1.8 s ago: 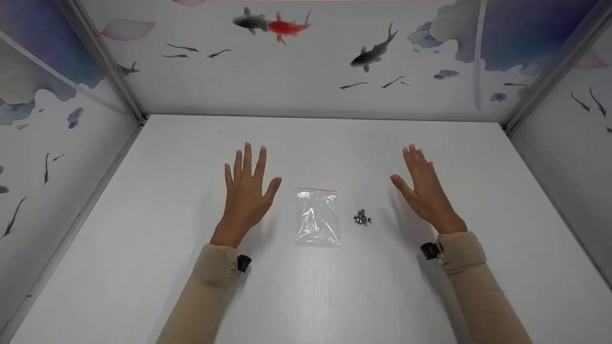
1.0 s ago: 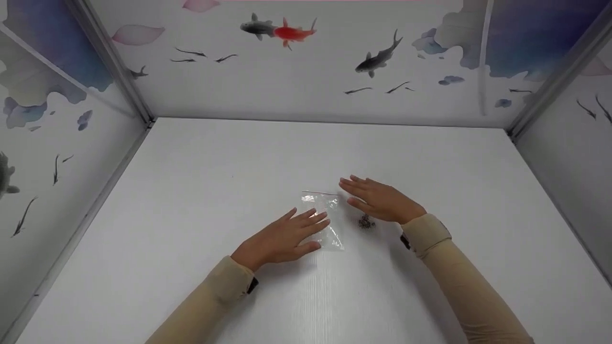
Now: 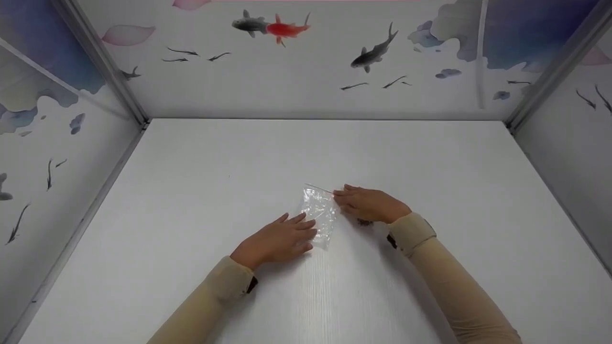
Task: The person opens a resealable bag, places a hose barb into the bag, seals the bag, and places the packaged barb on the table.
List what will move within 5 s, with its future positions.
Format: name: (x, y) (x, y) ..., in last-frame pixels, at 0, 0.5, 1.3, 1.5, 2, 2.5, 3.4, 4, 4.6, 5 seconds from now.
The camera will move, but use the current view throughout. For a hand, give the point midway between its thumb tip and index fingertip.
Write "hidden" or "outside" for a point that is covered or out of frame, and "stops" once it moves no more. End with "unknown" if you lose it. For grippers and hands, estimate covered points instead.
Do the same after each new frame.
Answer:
clear resealable plastic bag: (318, 216) (311, 205) (310, 203) stops
left hand: (319, 238) (311, 225) (304, 214) (302, 213) (311, 208) (330, 207) (334, 208) stops
right hand: (341, 203) (345, 210) (343, 225) (341, 228) (346, 219) (349, 198) (342, 200) stops

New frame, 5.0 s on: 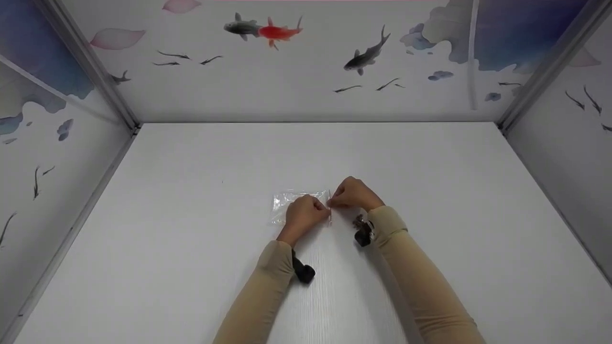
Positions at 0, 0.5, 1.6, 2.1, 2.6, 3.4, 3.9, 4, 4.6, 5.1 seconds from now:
clear resealable plastic bag: (301, 205) (300, 206) (300, 207) (302, 206) (316, 209) stops
left hand: (330, 214) (327, 211) (324, 211) (324, 207) (320, 203) (314, 206) (312, 206) stops

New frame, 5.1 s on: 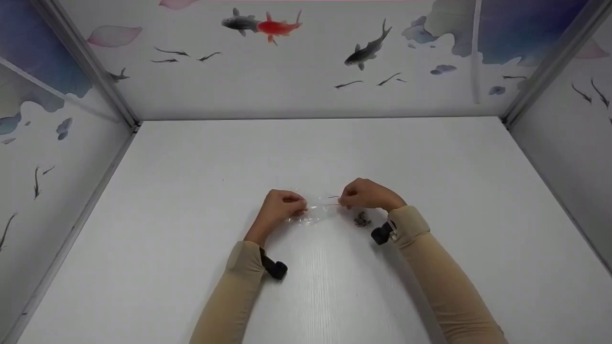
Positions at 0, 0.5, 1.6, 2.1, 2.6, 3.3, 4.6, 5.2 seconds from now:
left hand: (310, 205) (313, 207) (332, 204) (332, 203) (325, 201) (321, 203) (330, 210) (331, 209)
right hand: (347, 206) (346, 208) (344, 208) (343, 210) (346, 208) (344, 209) (357, 206) (364, 217)

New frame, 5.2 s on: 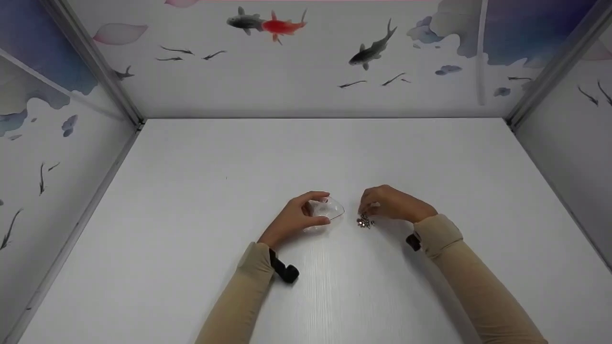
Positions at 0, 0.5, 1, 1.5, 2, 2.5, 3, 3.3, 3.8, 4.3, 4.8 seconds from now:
small metal hose barb: hidden (362, 216) (363, 215) (361, 210) (351, 203) (336, 203) (331, 205) (331, 215) stops
right hand: (367, 217) (367, 218) (369, 217) (367, 212) (357, 206) (343, 206) (337, 208) (338, 208) (350, 210) (361, 214) (364, 217)

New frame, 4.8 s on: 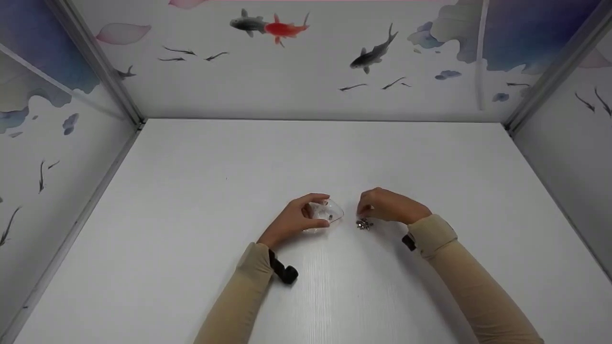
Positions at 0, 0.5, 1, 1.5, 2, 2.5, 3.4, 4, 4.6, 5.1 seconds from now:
small metal hose barb: hidden hidden (359, 219) (359, 219) (351, 209) (342, 207) (335, 209) hidden hidden hidden
right hand: (364, 220) (363, 221) (362, 220) (362, 219) (356, 212) (348, 209) (341, 211) (354, 214) (368, 219) (370, 221)

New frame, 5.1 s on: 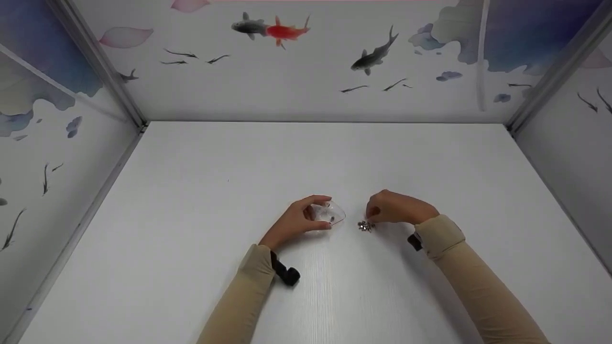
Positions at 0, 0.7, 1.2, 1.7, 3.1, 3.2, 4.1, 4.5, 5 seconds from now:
small metal hose barb: hidden (367, 222) (366, 221) (361, 217) (337, 210) (331, 222) stops
right hand: (372, 223) (371, 224) (371, 222) (366, 218) (342, 210) (343, 211) (363, 218) (373, 223) (376, 229)

